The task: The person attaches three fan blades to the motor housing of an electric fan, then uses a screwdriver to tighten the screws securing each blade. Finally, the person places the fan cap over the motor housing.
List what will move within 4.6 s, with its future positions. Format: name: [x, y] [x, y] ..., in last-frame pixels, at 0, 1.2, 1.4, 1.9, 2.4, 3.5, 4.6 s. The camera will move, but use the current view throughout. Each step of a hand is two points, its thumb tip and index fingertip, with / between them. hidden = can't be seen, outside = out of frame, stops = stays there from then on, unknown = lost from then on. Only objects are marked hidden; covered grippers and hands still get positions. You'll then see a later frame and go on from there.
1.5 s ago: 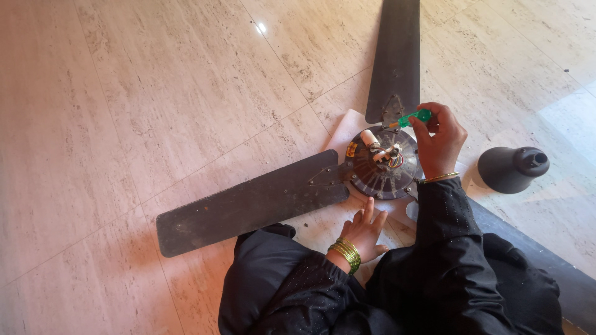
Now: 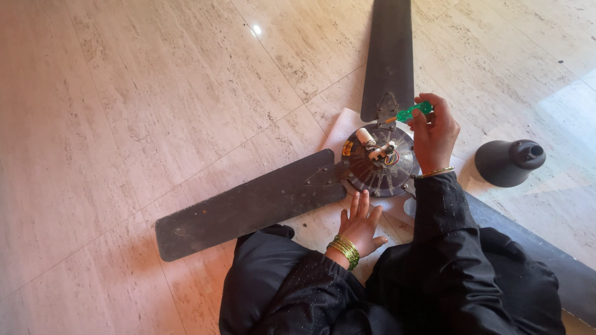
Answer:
green-handled screwdriver: [405, 115] [396, 109] [396, 109] [399, 108] [404, 115] [399, 111] [390, 122]
right hand: [416, 109]/[421, 98] [411, 105]/[407, 88] [406, 102]/[410, 90] [405, 106]/[409, 93] [403, 106]/[415, 101] [400, 108]/[407, 97] [394, 110]/[402, 101]

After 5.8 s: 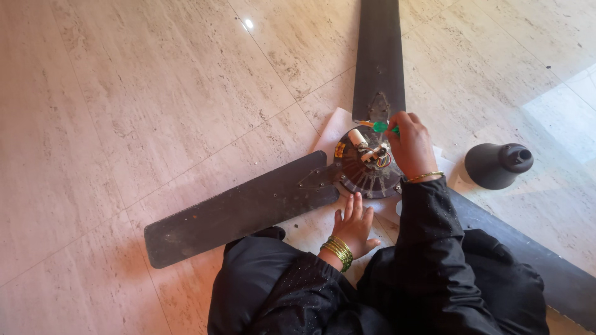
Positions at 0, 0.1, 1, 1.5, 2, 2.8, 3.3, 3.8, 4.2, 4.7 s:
green-handled screwdriver: [379, 127] [379, 130] [392, 123] [390, 121] [396, 109] [387, 117] [384, 117] [384, 116] [393, 115] [387, 114]
right hand: [390, 129]/[395, 122] [393, 124]/[398, 120] [402, 113]/[413, 95] [402, 110]/[411, 93] [409, 109]/[405, 96] [400, 114]/[394, 97] [395, 115]/[389, 99] [395, 111]/[389, 97] [403, 107]/[412, 98] [402, 112]/[396, 91]

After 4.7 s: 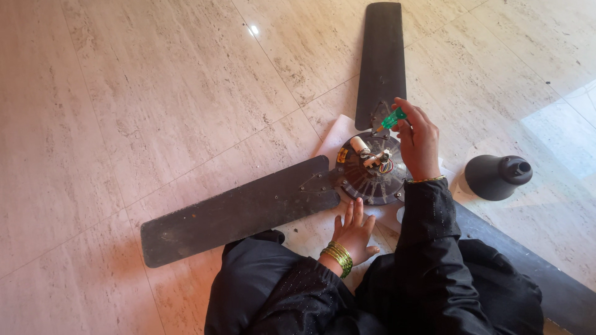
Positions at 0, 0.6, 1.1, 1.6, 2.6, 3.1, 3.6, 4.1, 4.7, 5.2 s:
green-handled screwdriver: [388, 122] [390, 122] [390, 121] [393, 114] [384, 113] [422, 129] [474, 204] [467, 198] [462, 195] [466, 193]
left hand: [376, 252]/[372, 216] [377, 252]/[372, 215] [377, 251]/[372, 216] [377, 251]/[371, 215] [378, 249]/[370, 212] [374, 238]/[368, 204] [286, 219]/[272, 188] [287, 217]/[276, 185] [305, 212]/[299, 192] outside
right hand: [403, 120]/[398, 100] [396, 116]/[412, 113] [405, 119]/[404, 99] [405, 99]/[413, 93] [386, 101]/[395, 93] [428, 133]/[437, 122] [484, 207]/[493, 198] [472, 203]/[482, 195] [465, 196]/[475, 193] [474, 196]/[481, 192]

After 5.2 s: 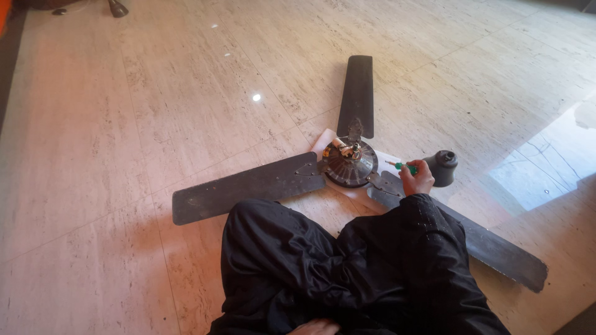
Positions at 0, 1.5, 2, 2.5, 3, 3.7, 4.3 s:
green-handled screwdriver: [399, 166] [376, 133] [373, 132] [372, 134] [369, 129] [366, 127] [369, 131]
left hand: outside/[354, 326] [285, 191]/[275, 160] [289, 191]/[273, 163] [288, 189]/[273, 163] [286, 188]/[273, 162] [285, 184]/[274, 160] [281, 171]/[273, 155]
right hand: [404, 166]/[409, 165] [388, 132]/[392, 130] [383, 130]/[389, 129] [380, 130]/[387, 130] [379, 131]/[385, 120] [372, 128]/[379, 117] [377, 128]/[383, 127]

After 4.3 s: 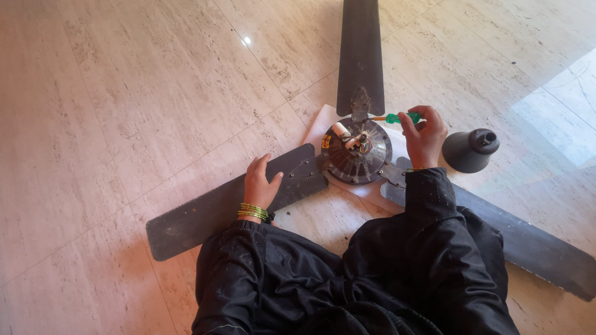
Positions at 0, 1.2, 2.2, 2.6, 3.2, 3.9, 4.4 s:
green-handled screwdriver: [391, 118] [387, 124] [386, 123] [385, 123] [378, 112] [376, 115] [377, 106]
right hand: [401, 114]/[410, 112] [398, 125]/[401, 115] [401, 129]/[396, 124] [399, 128]/[395, 119] [393, 110]/[392, 94] [387, 115]/[385, 100] [388, 102]/[388, 87]

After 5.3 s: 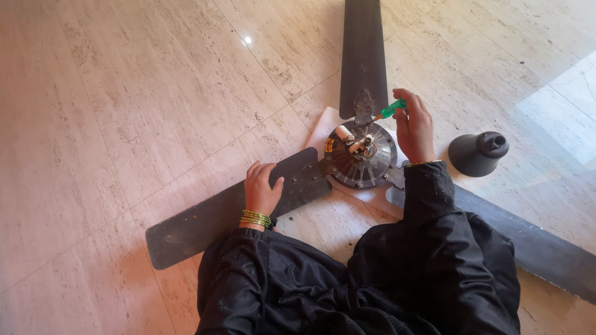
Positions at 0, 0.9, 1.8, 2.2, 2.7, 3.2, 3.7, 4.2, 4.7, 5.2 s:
green-handled screwdriver: [386, 112] [387, 114] [388, 216] [385, 212] [387, 210] [386, 211] [386, 211] [385, 210] [386, 209] [388, 206]
left hand: [281, 179]/[275, 166] [280, 179]/[274, 166] [279, 193]/[272, 180] [305, 225]/[299, 210] [306, 235]/[297, 221] [300, 229]/[303, 224] [315, 241]/[307, 219] [333, 260]/[331, 250] [340, 255]/[337, 227] [339, 246]/[330, 217]
right hand: [399, 109]/[396, 92] [388, 107]/[399, 104] [390, 212]/[398, 205] [385, 206]/[395, 201] [391, 207]/[400, 202] [389, 205]/[397, 202] [390, 205]/[397, 201] [389, 203]/[397, 200] [390, 202]/[398, 200] [394, 201]/[402, 198]

